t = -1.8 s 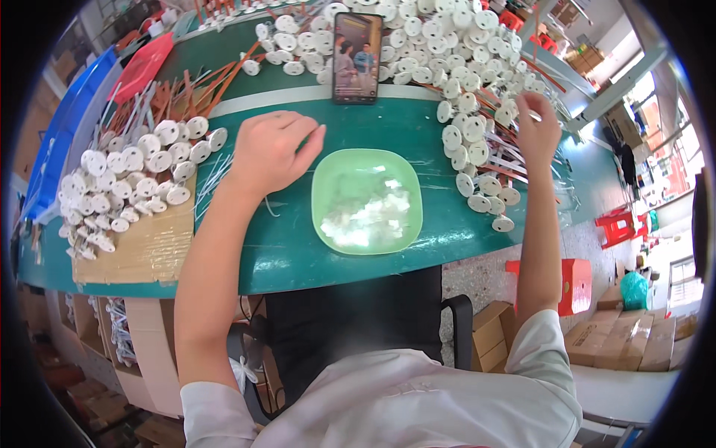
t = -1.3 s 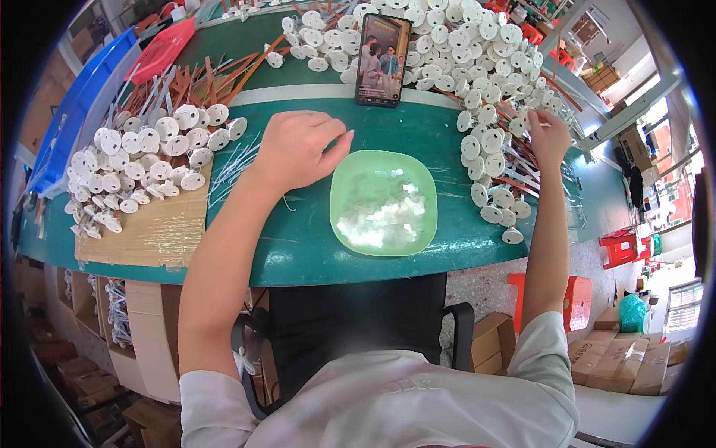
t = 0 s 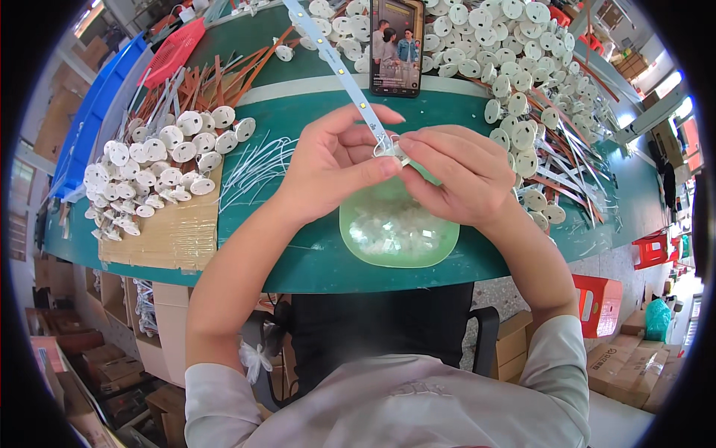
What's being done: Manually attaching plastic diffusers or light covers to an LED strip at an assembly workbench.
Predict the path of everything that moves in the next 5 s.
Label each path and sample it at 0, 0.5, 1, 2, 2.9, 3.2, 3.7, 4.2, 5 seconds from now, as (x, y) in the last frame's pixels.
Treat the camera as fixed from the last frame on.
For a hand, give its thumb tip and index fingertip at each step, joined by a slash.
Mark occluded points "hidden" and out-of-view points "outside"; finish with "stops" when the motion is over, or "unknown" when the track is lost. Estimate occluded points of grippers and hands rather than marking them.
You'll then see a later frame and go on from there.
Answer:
LED strip with round white base: (351, 87) (355, 87) (355, 83) (320, 78) (315, 78) (315, 77) (331, 88) (336, 89) (328, 84)
small clear plastic tab: hidden hidden hidden hidden (381, 197) (380, 182) (405, 128) (395, 139) (397, 141)
left hand: (394, 161)/(397, 121) (382, 156)/(386, 131) (377, 151)/(388, 109) (376, 145)/(370, 107) (380, 146)/(372, 110) (378, 146)/(372, 111) (382, 170)/(388, 137) (387, 183)/(394, 146) (385, 180)/(391, 144)
right hand: (405, 158)/(408, 142) (400, 159)/(399, 148) (407, 146)/(403, 129) (398, 240)/(386, 228) (398, 198)/(390, 193) (394, 184)/(389, 175) (417, 129)/(411, 121) (406, 141)/(400, 136) (405, 143)/(407, 143)

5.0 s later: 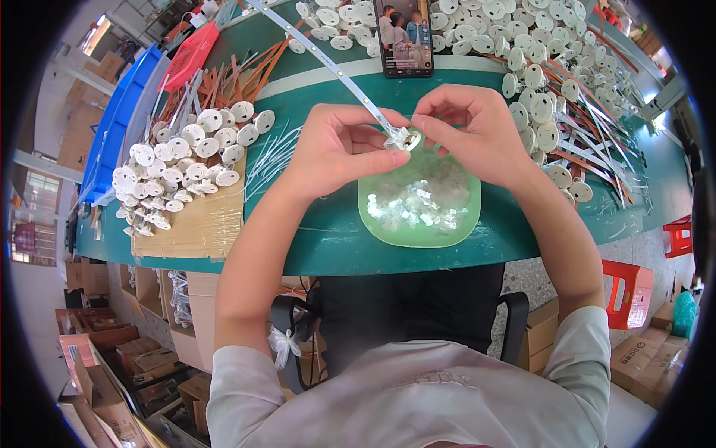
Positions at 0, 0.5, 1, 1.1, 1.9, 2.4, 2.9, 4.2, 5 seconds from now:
LED strip with round white base: (336, 71) (332, 69) (332, 70) (322, 65) (328, 119) (336, 107) (315, 85) (150, 99) hidden
small clear plastic tab: (411, 120) (410, 117) (411, 117) (411, 111) (410, 142) (410, 139) (411, 136) hidden hidden
left hand: (400, 159)/(405, 123) (399, 159)/(404, 122) (398, 160)/(403, 124) (398, 156)/(402, 118) (393, 157)/(397, 91) (395, 147)/(405, 94) (404, 147)/(408, 90) (167, 126)/(151, 131) (362, 92)/(350, 105)
right hand: (418, 122)/(422, 122) (421, 122)/(423, 120) (422, 120)/(425, 119) (425, 112)/(426, 112) (423, 140)/(419, 134) (424, 136)/(420, 134) (422, 135)/(418, 127) (405, 140)/(404, 132) (587, 105)/(595, 96)

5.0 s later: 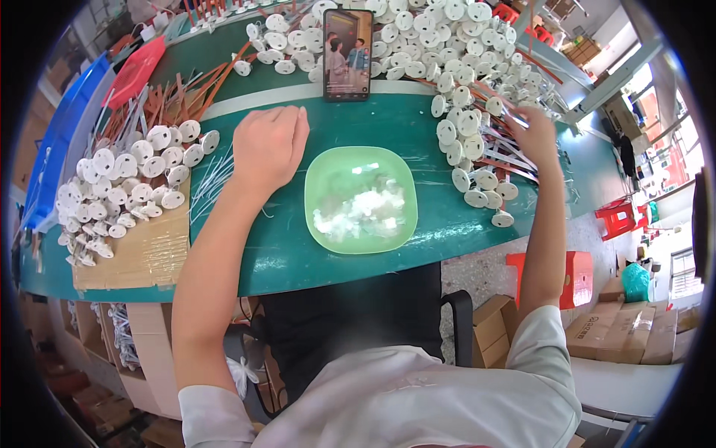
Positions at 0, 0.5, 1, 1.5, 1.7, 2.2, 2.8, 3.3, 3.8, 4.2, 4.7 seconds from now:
LED strip with round white base: (512, 115) (496, 97) (443, 99) (327, 68) (321, 80) (324, 86) (250, 129) (245, 126) (244, 126) (246, 123) (250, 121)
small clear plastic tab: hidden hidden hidden hidden hidden hidden hidden hidden (337, 197) (354, 141) (361, 116)
left hand: (304, 115)/(292, 128) (315, 131)/(304, 136) (325, 109)/(359, 111) (310, 111)/(348, 99) (328, 131)/(359, 114) (336, 144)/(358, 121) (341, 147)/(331, 115) (345, 153)/(333, 118) (345, 154)/(333, 119) (343, 156)/(336, 122) (353, 182)/(353, 143)
right hand: (509, 116)/(517, 108) (501, 102)/(498, 92) (483, 84)/(483, 85) (360, 123)/(355, 111) (355, 139)/(349, 130) (360, 144)/(355, 133) (351, 222)/(339, 212) (351, 206)/(345, 203) (353, 193)/(348, 191) (363, 138)/(360, 132) (369, 118)/(359, 113)

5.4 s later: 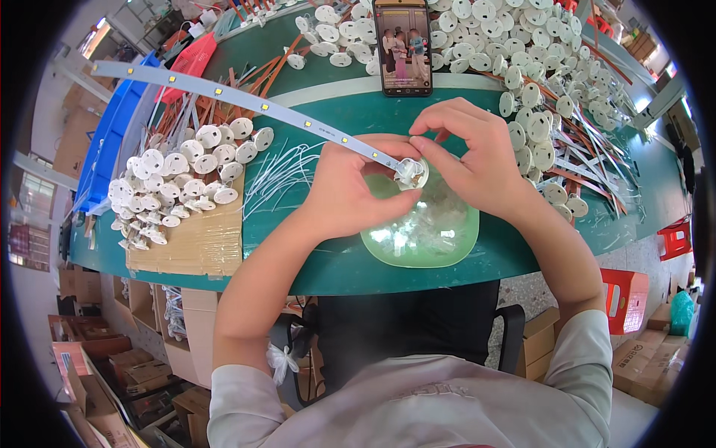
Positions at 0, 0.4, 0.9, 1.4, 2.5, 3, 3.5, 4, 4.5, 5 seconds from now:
LED strip with round white base: (286, 115) (294, 102) (280, 139) (289, 150) (305, 152) (305, 142) (169, 118) hidden hidden hidden
LED strip with round white base: hidden hidden hidden hidden hidden hidden hidden hidden (580, 120) (483, 115)
small clear plastic tab: (408, 137) (410, 142) (415, 137) (410, 143) (405, 165) (401, 166) hidden hidden hidden hidden
left hand: (412, 195)/(416, 157) (410, 192)/(415, 157) (407, 186)/(409, 149) (386, 156)/(375, 104) (392, 176)/(387, 125) (391, 176)/(386, 112) (179, 116)/(159, 101) (346, 88)/(327, 90) (375, 127)/(363, 136) (417, 156)/(407, 103)
right hand: (424, 142)/(422, 130) (424, 145)/(422, 138) (428, 138)/(428, 134) (427, 142)/(425, 141) (413, 163)/(411, 160) (412, 162)/(406, 156) (401, 163)/(405, 159) (433, 129)/(433, 127) (577, 117)/(581, 114) (525, 114)/(519, 104)

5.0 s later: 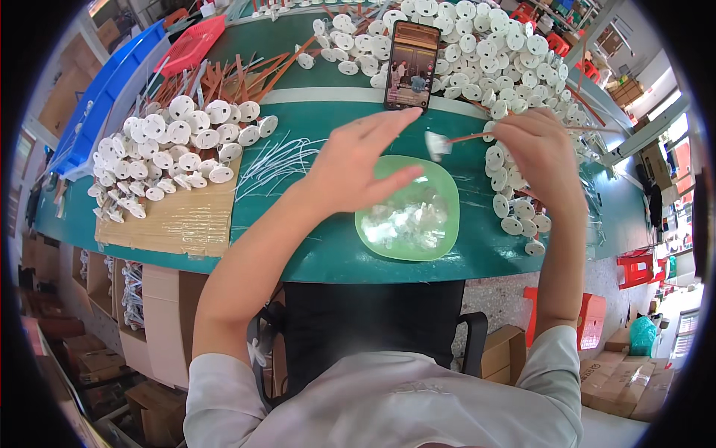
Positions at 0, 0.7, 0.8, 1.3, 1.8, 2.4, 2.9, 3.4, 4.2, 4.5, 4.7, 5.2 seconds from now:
LED strip with round white base: (472, 137) (396, 98) (393, 98) (377, 92) (352, 82) (343, 79) (343, 81) (346, 94) (346, 94) (346, 90) (347, 96) (345, 98)
small clear plastic tab: hidden hidden hidden hidden hidden hidden hidden (413, 149) (413, 147) (417, 139) (425, 134) (412, 143)
left hand: (416, 162)/(416, 116) (405, 147)/(417, 138) (411, 157)/(421, 137) (401, 166)/(413, 143) (395, 151)/(399, 123) (398, 152)/(400, 119) (397, 157)/(401, 122) (395, 164)/(403, 125) (387, 163)/(399, 125) (404, 174)/(407, 133) (408, 189)/(417, 147) (408, 188)/(411, 149)
right hand: (508, 140)/(504, 132) (410, 166)/(415, 149) (416, 167)/(420, 149) (419, 166)/(416, 150) (412, 177)/(413, 162) (408, 195)/(403, 189) (404, 208)/(399, 201) (424, 154)/(419, 143) (423, 151)/(426, 138) (431, 142)/(432, 134) (434, 137)/(432, 133) (419, 146)/(416, 143)

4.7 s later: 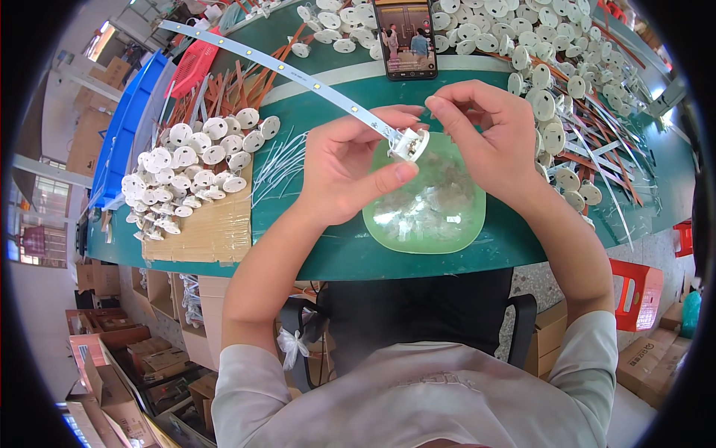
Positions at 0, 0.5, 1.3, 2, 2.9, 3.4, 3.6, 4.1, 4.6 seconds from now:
LED strip with round white base: (313, 85) (312, 87) (315, 83) (313, 75) (310, 78) (296, 138) (300, 139) (297, 133) (306, 137)
small clear plastic tab: (425, 103) (412, 116) (414, 124) (414, 127) (415, 125) (422, 110) (413, 132) (408, 144) (410, 145)
left hand: (410, 174)/(412, 122) (410, 173)/(407, 126) (403, 171)/(403, 126) (408, 172)/(408, 133) (411, 177)/(410, 132) (409, 164)/(400, 108) (397, 153)/(387, 95) (397, 146)/(385, 93) (405, 158)/(397, 105)
right hand: (435, 105)/(434, 100) (420, 119)/(418, 116) (419, 126)/(417, 127) (431, 132)/(425, 124) (429, 127)/(425, 123) (441, 113)/(442, 108) (433, 127)/(434, 125) (425, 141)/(424, 139) (423, 144)/(420, 140)

